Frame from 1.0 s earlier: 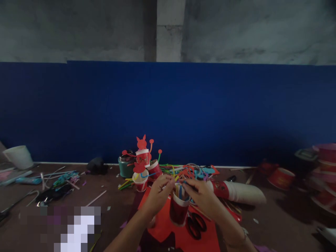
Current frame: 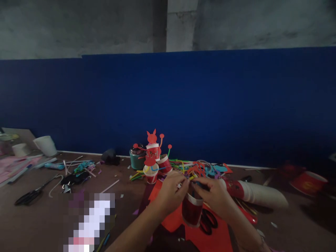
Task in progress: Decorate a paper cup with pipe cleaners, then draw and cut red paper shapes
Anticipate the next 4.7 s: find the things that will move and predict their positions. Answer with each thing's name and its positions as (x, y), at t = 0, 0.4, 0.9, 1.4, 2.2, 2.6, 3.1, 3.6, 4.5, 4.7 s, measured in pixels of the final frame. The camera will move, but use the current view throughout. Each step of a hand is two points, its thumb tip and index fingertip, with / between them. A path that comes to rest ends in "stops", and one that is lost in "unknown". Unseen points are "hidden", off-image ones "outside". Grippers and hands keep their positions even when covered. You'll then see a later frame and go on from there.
red paper cup with yellow and blue stems: (193, 206) (195, 200) (195, 205) (193, 206) (194, 210) (190, 203) (189, 202) (189, 201) (187, 184) (184, 182)
left hand: (189, 180)/(188, 191) (188, 179)/(191, 188) (189, 185)/(194, 191) (188, 185)/(193, 186) (187, 188)/(190, 196) (185, 185)/(188, 190) (188, 185)/(193, 185) (189, 183)/(191, 188) (195, 193)/(177, 159) (193, 187)/(173, 157)
right hand: (191, 183)/(190, 190) (193, 181)/(192, 185) (192, 183)/(191, 185) (190, 184)/(187, 193) (191, 187)/(183, 190) (189, 184)/(183, 182) (190, 187)/(188, 191) (195, 184)/(192, 188) (192, 178)/(189, 175) (194, 177)/(195, 161)

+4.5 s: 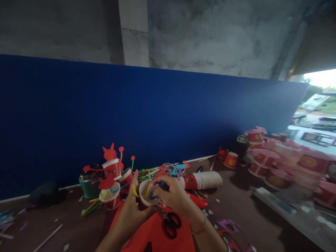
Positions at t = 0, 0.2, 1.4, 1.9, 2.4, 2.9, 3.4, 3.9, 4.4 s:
red paper cup with yellow and blue stems: (148, 195) (144, 193) (147, 194) (146, 195) (148, 199) (145, 201) (149, 188) (142, 186) (138, 197)
black-handled scissors: (170, 221) (170, 221) (170, 221) (170, 221) (170, 221) (170, 221) (170, 221) (167, 219) (171, 207)
left hand: (156, 201)/(138, 170) (153, 195)/(133, 170) (155, 195)/(138, 173) (154, 196)/(138, 174) (138, 187)/(126, 168) (136, 183)/(130, 171) (151, 196)/(146, 180) (144, 188)/(140, 183) (142, 199)/(138, 192)
right hand: (152, 186)/(150, 184) (154, 184)/(155, 168) (156, 183)/(152, 175) (146, 195)/(146, 175) (145, 196)/(151, 181) (145, 202)/(149, 184) (153, 178)/(153, 172) (174, 222)/(167, 212) (177, 216)/(168, 208)

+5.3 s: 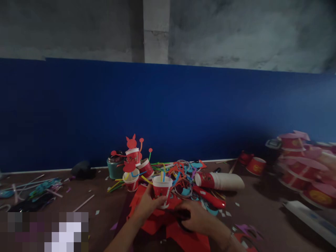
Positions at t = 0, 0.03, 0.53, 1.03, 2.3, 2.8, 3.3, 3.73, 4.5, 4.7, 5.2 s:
red paper cup with yellow and blue stems: (162, 190) (162, 191) (158, 186) (150, 182) (149, 183) (152, 182) stops
black-handled scissors: (182, 214) (182, 215) (179, 209) (178, 210) (185, 201) (187, 200) (187, 200) (187, 200) (187, 200) (187, 200) (184, 198)
red paper sheet: (169, 220) (169, 220) (169, 220) (169, 220) (169, 220) (164, 213) (166, 211) (172, 216) (170, 217) (170, 219) (173, 219)
clear tape roll: (143, 207) (143, 207) (143, 207) (143, 207) (143, 207) (143, 207) (143, 207) (143, 207) (143, 207) (143, 207) (137, 220)
left hand: (166, 195)/(161, 182) (166, 195)/(161, 183) (163, 191)/(157, 180) (152, 185)/(144, 182) (147, 189)/(142, 191) (147, 231)/(156, 217) (136, 229)/(152, 212) (156, 225)/(167, 214) outside/(170, 231) (158, 241)/(163, 223) (142, 216)/(143, 196)
right hand: (184, 222)/(174, 217) (183, 222)/(174, 218) (182, 218)/(173, 205) (187, 219)/(177, 203) (188, 202)/(181, 198) (175, 243)/(161, 224) unknown

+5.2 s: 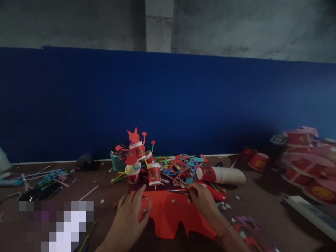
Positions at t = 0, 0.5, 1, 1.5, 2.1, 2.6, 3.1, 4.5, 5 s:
clear tape roll: (141, 211) (162, 221) (165, 222) (165, 221) (164, 215) (164, 216) stops
left hand: (145, 207)/(146, 188) (160, 236)/(161, 200) (162, 237)/(165, 201) (161, 228)/(159, 198) (153, 232)/(158, 198) (153, 232)/(158, 200) (152, 232)/(159, 200) (160, 230)/(162, 204) (158, 229)/(166, 205)
right hand: (194, 192)/(187, 192) (192, 192)/(186, 193) (189, 193)/(183, 192) (179, 228)/(169, 199) (185, 213)/(169, 201) (190, 227)/(169, 199) (191, 229)/(169, 198) (196, 231)/(172, 198) (173, 188)/(169, 187)

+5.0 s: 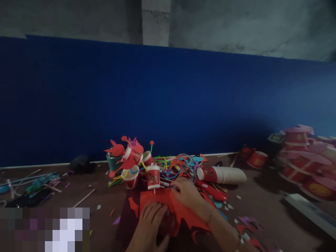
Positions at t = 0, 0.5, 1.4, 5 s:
left hand: (159, 234)/(167, 208) (167, 229)/(170, 208) (163, 231)/(169, 211) unknown
right hand: (174, 189)/(169, 188) (165, 182)/(161, 179) (169, 173)/(168, 171) (160, 201)/(164, 208)

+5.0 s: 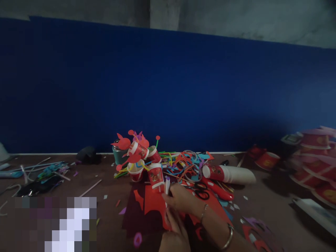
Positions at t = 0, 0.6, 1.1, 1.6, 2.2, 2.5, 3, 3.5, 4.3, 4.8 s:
white marker with purple end: (167, 187) (185, 198) (195, 218) (197, 233) (161, 242) (155, 247) (159, 244) (164, 241) (192, 240) (197, 228)
right hand: (164, 195)/(169, 202) (178, 198)/(183, 204) (184, 212)/(189, 218) (184, 222)/(188, 232) (161, 241)/(155, 233) (159, 237)/(154, 224) unknown

